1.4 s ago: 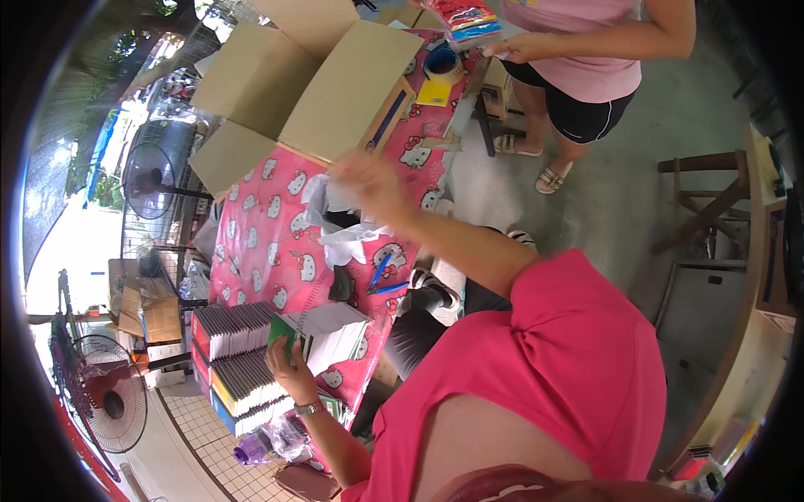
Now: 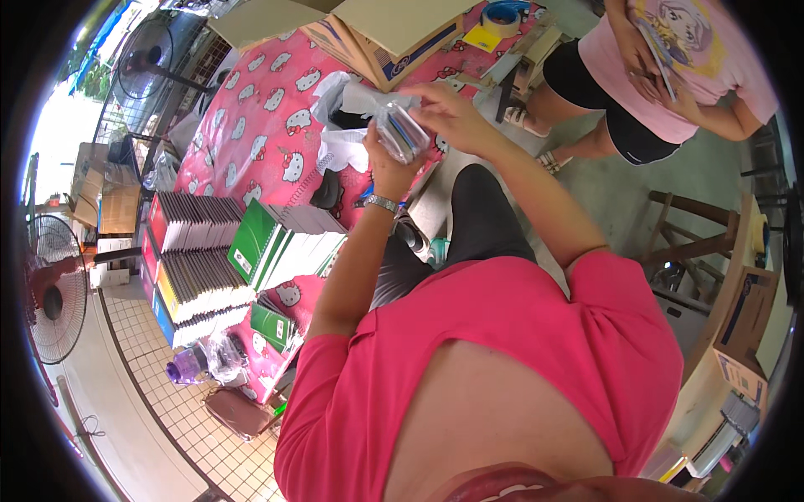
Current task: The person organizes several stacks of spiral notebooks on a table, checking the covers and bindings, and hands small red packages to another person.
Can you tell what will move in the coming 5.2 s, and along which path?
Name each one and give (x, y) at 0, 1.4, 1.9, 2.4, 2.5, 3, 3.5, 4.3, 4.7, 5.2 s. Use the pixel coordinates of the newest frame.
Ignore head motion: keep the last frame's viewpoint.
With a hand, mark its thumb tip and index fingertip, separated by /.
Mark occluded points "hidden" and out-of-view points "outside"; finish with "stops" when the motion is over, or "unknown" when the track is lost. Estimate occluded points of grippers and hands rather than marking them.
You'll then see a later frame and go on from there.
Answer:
clear plastic pack of small notepads: (401, 131) (392, 146) (404, 143) (402, 141) (398, 142) (396, 150) (406, 155) (451, 77) stops
small pink spiral notepad: hidden (396, 135) (396, 133) (398, 133) (394, 132) (398, 110) (571, 70) (591, 65) stops
left hand: (429, 156)/(371, 122) (393, 145)/(368, 139) (398, 137)/(371, 135) (394, 137)/(372, 135) (397, 136)/(372, 135) (392, 137)/(363, 129) (416, 161)/(399, 137) (462, 146)/(459, 128) (279, 253)/(259, 241) (272, 252)/(263, 239)
right hand: (415, 113)/(407, 94) (417, 144)/(410, 127) (416, 126)/(425, 123) (421, 139)/(425, 133) (417, 135)/(422, 124) (438, 81)/(443, 84) (593, 87)/(586, 87) (618, 94)/(595, 82) (407, 126)/(405, 126) (342, 203)/(331, 188)

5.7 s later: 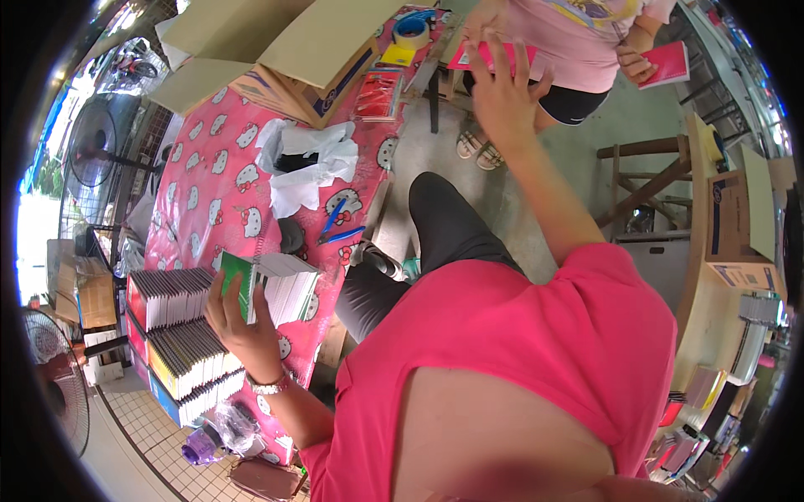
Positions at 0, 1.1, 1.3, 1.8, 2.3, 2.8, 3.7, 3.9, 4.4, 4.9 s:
clear plastic pack of small notepads: (379, 95) (381, 110) (383, 127) (367, 168) (382, 155) (374, 164) (371, 168) (376, 166) (371, 167) (367, 168)
small pink spiral notepad: (490, 56) (437, 105) (428, 80) (361, 127) (370, 120) (357, 127) (352, 128) (355, 128) (357, 124) (361, 125)
small pale blue notepad: hidden hidden hidden hidden hidden hidden hidden hidden (351, 141) (360, 127)
left hand: (256, 288)/(240, 275) (377, 100)/(375, 115) (363, 110)/(384, 111) (348, 152)/(371, 168) (370, 158)/(339, 140) (355, 179)/(354, 174) (361, 166)/(354, 174) (364, 150)/(358, 159) (354, 140)/(356, 148) (349, 123)/(351, 135)
right hand: (479, 78)/(476, 56) (448, 131)/(449, 113) (436, 122)/(426, 98) (365, 167)/(363, 143) (388, 146)/(377, 142) (373, 160)/(362, 150) (368, 163)/(364, 156) (374, 158)/(368, 154) (374, 158)/(362, 148) (366, 164)/(359, 152)

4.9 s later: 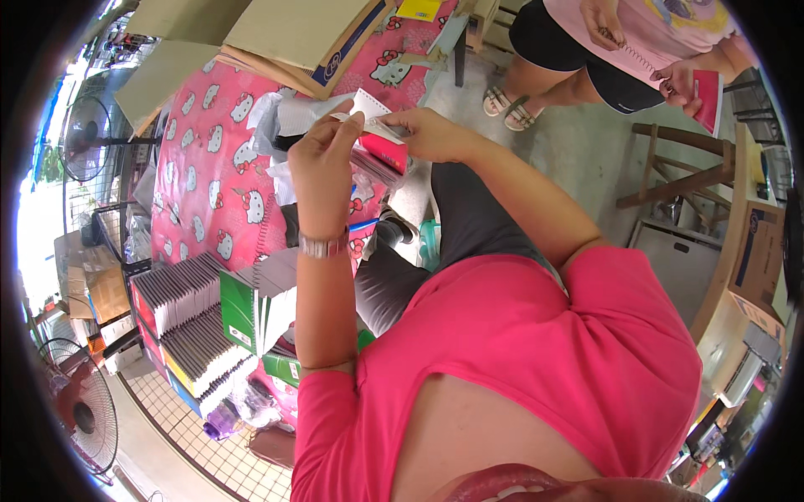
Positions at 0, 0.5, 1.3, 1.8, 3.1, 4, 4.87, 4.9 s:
clear plastic pack of small notepads: (381, 154) (367, 135) (384, 150) (379, 147) (383, 147) (389, 88) (386, 42) (386, 42)
small pink spiral notepad: (371, 108) (366, 100) (371, 100) (373, 92) (418, 134) hidden hidden hidden
small pale blue notepad: (367, 125) (580, 16) (711, 80) hidden hidden hidden hidden hidden
left hand: (353, 113)/(357, 126) (559, 3)/(546, 13) (372, 140)/(326, 129) (370, 137)/(361, 132) (369, 139)/(363, 129) (369, 171)/(345, 137) (267, 325)/(248, 309) (265, 323)/(247, 307)
right hand: (379, 149)/(371, 130) (377, 142)/(367, 112) (377, 141)/(376, 110) (383, 134)/(374, 100) (413, 120)/(389, 109) (398, 83)/(380, 30) (317, 229)/(297, 212) (315, 227)/(296, 209)

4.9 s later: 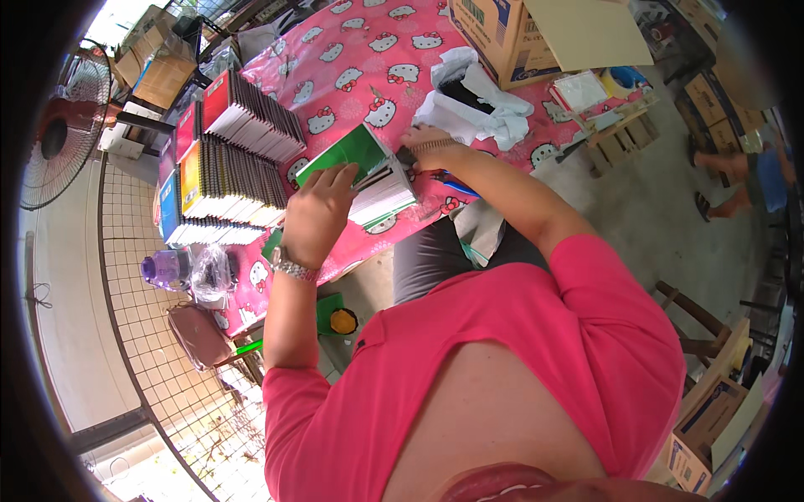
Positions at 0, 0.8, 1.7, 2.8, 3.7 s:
green spiral notebook: (342, 158) (354, 146) (349, 160) (346, 160) (342, 142)
dark rubber pad: (406, 158) (369, 86) (363, 88) (310, 130) hidden
spiral binding coil: (431, 146) (443, 107) (405, 131) (369, 129) (324, 124)
left hand: (352, 192)/(357, 164) (337, 134)/(334, 123) (363, 138)/(330, 133) (319, 153)/(307, 139) (316, 148)/(302, 141)
right hand: (415, 168)/(410, 143) (382, 68)/(355, 85) (392, 70)/(339, 86) (333, 114)/(311, 117) (469, 186)/(463, 157)

